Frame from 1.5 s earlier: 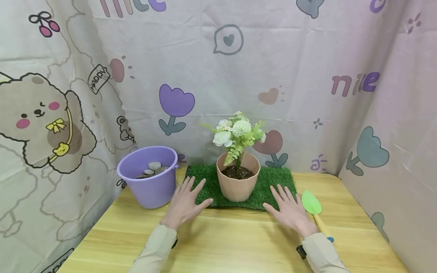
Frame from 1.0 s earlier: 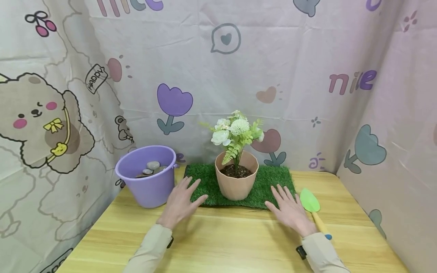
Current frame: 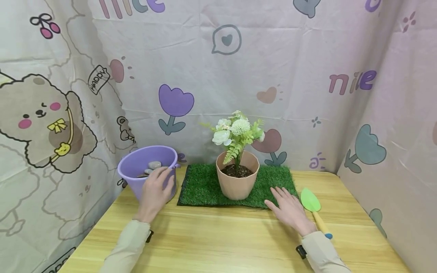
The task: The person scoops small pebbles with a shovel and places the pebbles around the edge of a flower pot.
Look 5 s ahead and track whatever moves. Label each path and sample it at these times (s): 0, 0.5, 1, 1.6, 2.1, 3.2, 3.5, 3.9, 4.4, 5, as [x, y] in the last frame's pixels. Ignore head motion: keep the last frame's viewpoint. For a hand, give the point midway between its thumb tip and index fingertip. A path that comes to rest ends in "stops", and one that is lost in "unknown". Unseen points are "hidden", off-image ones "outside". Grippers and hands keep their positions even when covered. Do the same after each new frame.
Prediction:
purple plastic bucket: [149, 177] [149, 177] [149, 177] [151, 177] [150, 185] [146, 194] [145, 196] [144, 198] [147, 205] [168, 210]
left hand: [167, 175] [143, 166] [126, 165] [117, 166] [113, 174] unknown
right hand: [265, 195] [266, 196] [266, 198] [264, 201] [266, 199] [270, 203] [274, 204] [298, 210] unknown

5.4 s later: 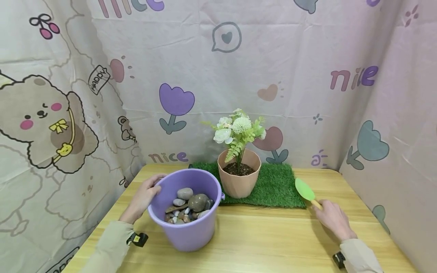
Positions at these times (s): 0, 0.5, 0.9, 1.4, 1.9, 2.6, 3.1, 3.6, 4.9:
purple plastic bucket: [186, 210] [203, 212] [210, 213] [221, 215] [232, 216] [238, 215] stops
green shovel with yellow handle: [313, 201] [309, 200] [308, 199] [302, 194] [298, 190] [278, 184] [266, 189] [256, 193] [249, 201]
left hand: [158, 183] [174, 186] [184, 185] [195, 184] [206, 184] [210, 183] stops
right hand: [313, 210] [308, 207] [307, 205] [302, 199] [296, 194] [280, 192] [268, 196] [260, 198] [252, 204]

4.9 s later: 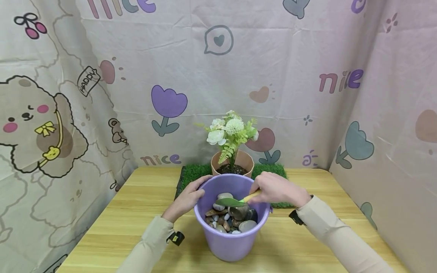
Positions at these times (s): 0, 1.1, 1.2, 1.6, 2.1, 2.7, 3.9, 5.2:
green shovel with yellow handle: [243, 201] [246, 198] [247, 198] [244, 199] [243, 193] [243, 190] [259, 170] [242, 168]
larger oval gray pebble: [225, 197] [231, 197] [231, 197] [227, 197] [218, 190] [217, 185] [238, 164] [225, 166]
right hand: [246, 205] [250, 198] [250, 199] [249, 202] [246, 198] [245, 194] [262, 174] [243, 172]

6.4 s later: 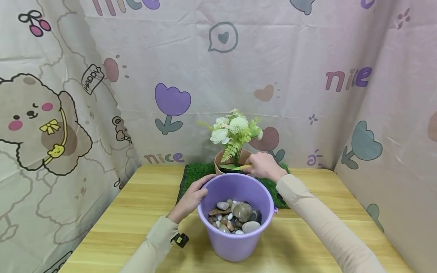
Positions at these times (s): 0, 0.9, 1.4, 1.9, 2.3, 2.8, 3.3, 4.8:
green shovel with yellow handle: [240, 168] [244, 167] [244, 169] [239, 170] [237, 170] [242, 169] [245, 167] [254, 185]
right hand: [240, 171] [244, 171] [244, 172] [243, 173] [241, 173] [243, 173] [244, 170] [257, 189]

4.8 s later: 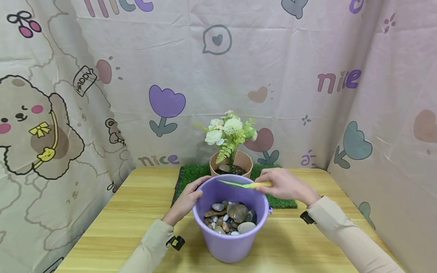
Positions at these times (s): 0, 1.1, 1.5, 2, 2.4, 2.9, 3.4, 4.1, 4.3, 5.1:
green shovel with yellow handle: [249, 186] [236, 205] [236, 203] [234, 203] [237, 201] [240, 196] [241, 195] [240, 195] [241, 195] [251, 189]
small light gray pebble: [218, 207] [218, 207] [218, 207] [218, 205] [219, 202] [217, 196] [217, 193] [215, 193] [215, 192] [225, 183]
right hand: [252, 190] [241, 207] [240, 201] [237, 205] [240, 205] [241, 199] [243, 198] [242, 199] [242, 198] [253, 194]

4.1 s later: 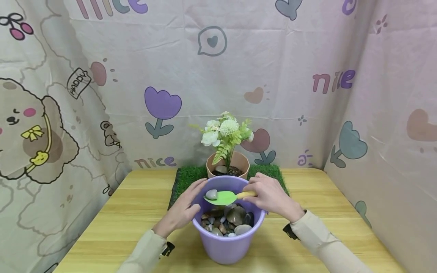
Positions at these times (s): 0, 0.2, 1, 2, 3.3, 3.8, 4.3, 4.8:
green shovel with yellow handle: [237, 196] [237, 196] [247, 190] [260, 168] [257, 171] [255, 178] [251, 183] [244, 198]
small light gray pebble: [212, 195] [212, 194] [221, 185] [239, 163] [232, 171] stops
right hand: [238, 200] [239, 199] [249, 195] [263, 171] [260, 174] [258, 182] [254, 189] [247, 201]

